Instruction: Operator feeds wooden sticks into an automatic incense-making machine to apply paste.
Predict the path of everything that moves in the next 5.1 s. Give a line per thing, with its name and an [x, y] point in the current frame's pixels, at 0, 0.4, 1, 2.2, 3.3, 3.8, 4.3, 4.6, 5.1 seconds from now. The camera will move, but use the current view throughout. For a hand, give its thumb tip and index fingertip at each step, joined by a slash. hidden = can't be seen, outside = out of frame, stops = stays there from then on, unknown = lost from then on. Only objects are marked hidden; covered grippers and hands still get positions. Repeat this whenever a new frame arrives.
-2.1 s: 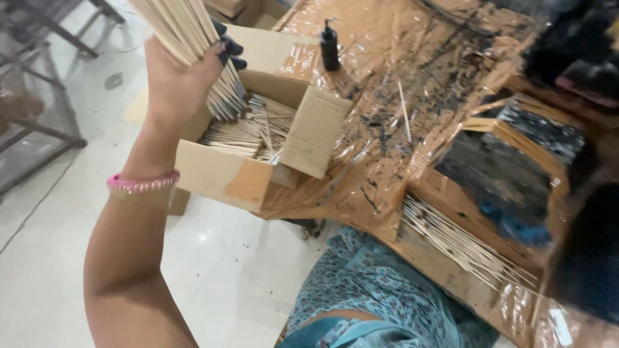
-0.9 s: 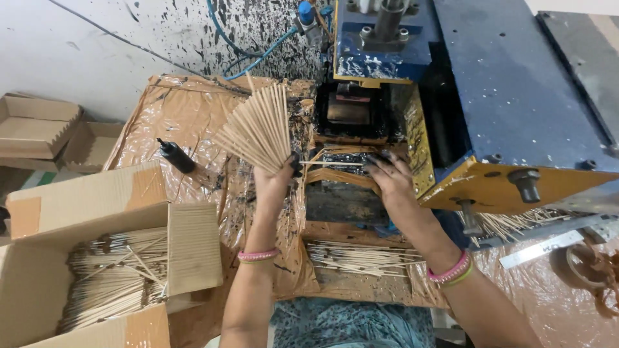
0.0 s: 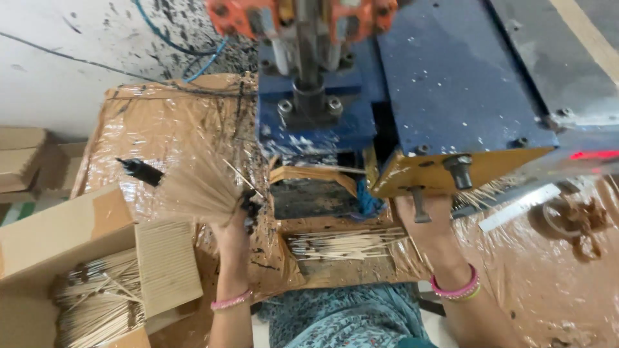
fanned bundle of wooden sticks: [201, 187] [272, 236] [218, 131] [248, 203] [200, 255] [210, 152] [225, 126] [199, 186] [280, 211]
thin wooden stick: hidden [327, 226] [302, 158] hidden hidden hidden hidden hidden hidden
thin wooden stick: hidden hidden hidden hidden hidden [298, 166] [324, 153] [342, 144] hidden
left hand: [244, 201]/[242, 192] [285, 259]/[281, 234] [252, 157]/[249, 150] [275, 222]/[272, 201] [249, 251]/[244, 240] [246, 185]/[243, 173] [262, 148]/[259, 139] [243, 199]/[236, 191] [295, 230]/[293, 212]
right hand: [407, 186]/[402, 184] [357, 228]/[353, 202] [354, 165]/[344, 153] [358, 197]/[354, 187] [452, 207]/[458, 196] [346, 179]/[336, 169] [341, 146]/[340, 139] [417, 171]/[420, 171] [360, 207]/[355, 196]

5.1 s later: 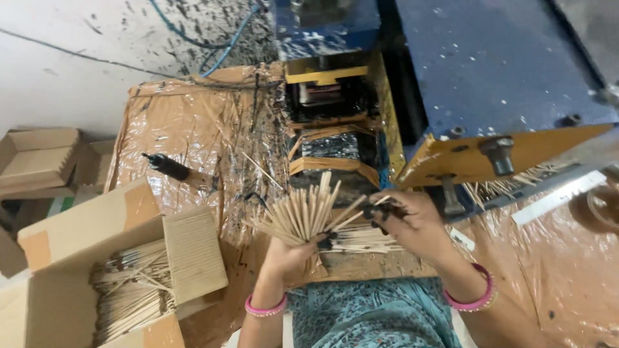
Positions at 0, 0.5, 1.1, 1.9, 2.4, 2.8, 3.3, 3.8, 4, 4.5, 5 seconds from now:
fanned bundle of wooden sticks: [300, 216] [243, 127] [248, 231] [241, 137] [240, 139] [230, 229] [245, 156] [249, 124] [256, 157] [285, 263] [236, 124]
thin wooden stick: [350, 218] [326, 149] hidden hidden hidden hidden hidden hidden hidden hidden hidden
thin wooden stick: hidden hidden hidden hidden hidden hidden [323, 178] [313, 147] [326, 155] hidden hidden
thin wooden stick: hidden hidden hidden hidden hidden hidden hidden hidden hidden [331, 235] [305, 157]
left hand: [314, 235]/[312, 217] [276, 161]/[271, 144] [264, 236]/[255, 224] [271, 172]/[267, 156] [272, 169]/[271, 156] [270, 245]/[267, 232] [277, 188]/[273, 167] [277, 155]/[276, 142] [279, 174]/[282, 168] [314, 257]/[311, 250] [268, 154]/[268, 147]
right hand: [379, 217]/[375, 205] [370, 161]/[367, 150] [447, 196]/[452, 198] [368, 161]/[357, 155] [377, 160]/[369, 154] [489, 193]/[496, 180] [373, 184]/[365, 174] [379, 157]/[376, 150] [388, 157]/[382, 150] [419, 221]/[422, 196] [365, 157]/[346, 151]

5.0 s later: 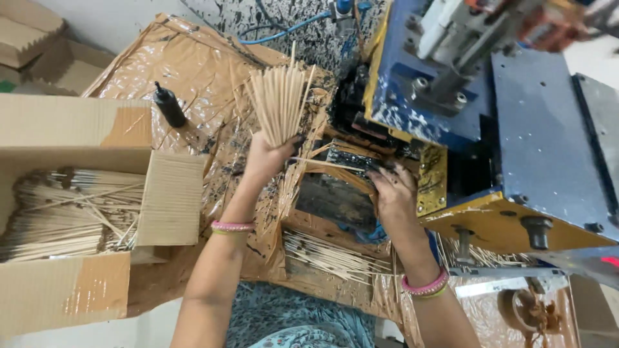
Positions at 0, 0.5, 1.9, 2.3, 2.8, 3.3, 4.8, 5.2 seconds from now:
fanned bundle of wooden sticks: [280, 104] [292, 104] [280, 121] [222, 209] [302, 220] [247, 215] [299, 115] [272, 135]
left hand: [295, 146]/[298, 140] [306, 139]/[307, 134] [298, 158]/[300, 147] [236, 229]/[236, 211] [306, 246]/[312, 221] [255, 226]/[254, 215] [314, 156]/[318, 150] [297, 174]/[303, 168]
right hand: [383, 189]/[372, 176] [387, 193]/[381, 177] [382, 200]/[382, 192] [455, 254]/[462, 249] [388, 242]/[387, 227] [352, 261]/[351, 246] [402, 201]/[401, 181] [435, 225]/[439, 219]

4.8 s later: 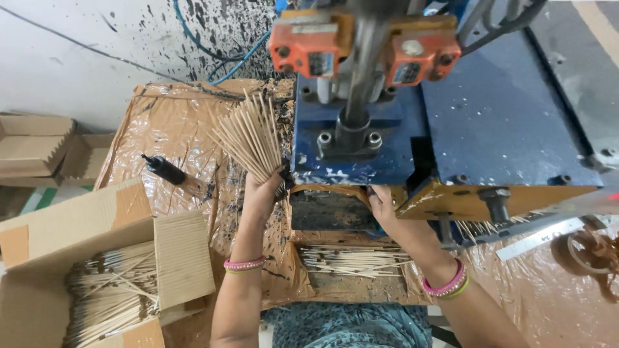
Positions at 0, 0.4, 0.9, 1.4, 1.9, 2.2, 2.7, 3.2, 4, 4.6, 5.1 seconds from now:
fanned bundle of wooden sticks: [252, 138] [233, 166] [314, 235] [253, 129] [244, 134] [210, 214] [247, 161] [256, 133] [332, 240] [257, 129] [238, 177]
thin wooden stick: hidden hidden [349, 243] [324, 167] [310, 164] hidden hidden hidden hidden hidden hidden
thin wooden stick: hidden hidden hidden hidden hidden hidden [322, 193] [311, 166] hidden hidden hidden
thin wooden stick: hidden hidden hidden hidden hidden hidden hidden hidden [365, 242] [320, 163] [368, 171]
left hand: [281, 172]/[283, 165] [269, 194]/[274, 187] [296, 255]/[302, 235] [280, 168]/[282, 164] [275, 174]/[276, 172] [249, 228]/[249, 217] [272, 197]/[272, 177] [283, 169]/[285, 160] [309, 256]/[315, 243] [284, 166]/[288, 159] [269, 193]/[271, 187]
right hand: [379, 190]/[371, 171] [419, 206]/[422, 199] [387, 239]/[384, 230] [375, 184]/[364, 169] [374, 181]/[370, 173] [475, 227]/[477, 212] [373, 198]/[370, 189] [377, 186]/[376, 178] [400, 244]/[400, 225] [382, 187]/[378, 176] [427, 205]/[425, 202]

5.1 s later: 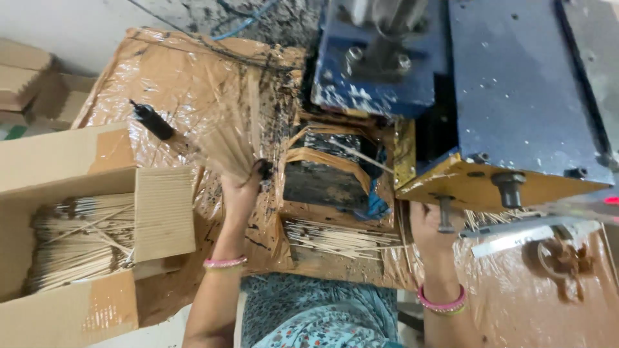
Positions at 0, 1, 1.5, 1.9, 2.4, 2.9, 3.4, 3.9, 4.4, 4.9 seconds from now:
fanned bundle of wooden sticks: [227, 148] [252, 97] [236, 125] [263, 196] [257, 97] [247, 105] [243, 197] [247, 99] [247, 108] [222, 213]
thin wooden stick: hidden [318, 141] [336, 152] hidden hidden hidden hidden hidden hidden hidden
thin wooden stick: hidden hidden hidden [319, 193] [320, 142] [306, 140] hidden hidden hidden hidden
thin wooden stick: hidden hidden hidden hidden hidden hidden [297, 189] [318, 144] [305, 135] hidden
left hand: [259, 169]/[261, 163] [276, 140]/[278, 128] [264, 158]/[270, 158] [281, 215]/[283, 211] [273, 143]/[276, 138] [274, 144]/[279, 143] [275, 213]/[277, 206] [271, 148]/[276, 137] [274, 143]/[277, 145] [252, 222]/[255, 210]
right hand: [417, 197]/[415, 194] [374, 167]/[366, 152] [392, 183]/[390, 172] [422, 226]/[423, 209] [369, 160]/[360, 152] [372, 163]/[369, 160] [431, 227]/[434, 216] [362, 166]/[351, 154] [373, 162]/[372, 156] [437, 225]/[446, 209]

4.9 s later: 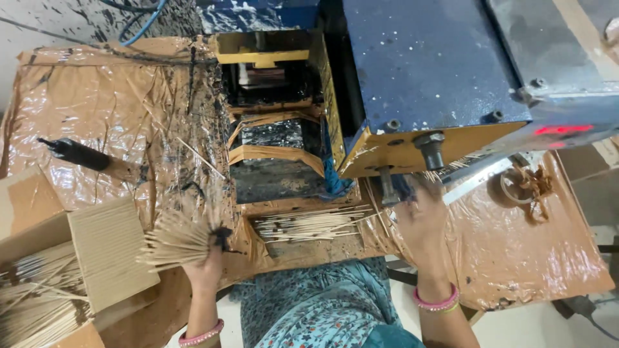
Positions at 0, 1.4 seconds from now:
fanned bundle of wooden sticks: [181, 240] [149, 217]
left hand: [216, 240]/[216, 228] [198, 225]/[196, 218]
right hand: [395, 199]/[400, 181] [422, 182]/[432, 164]

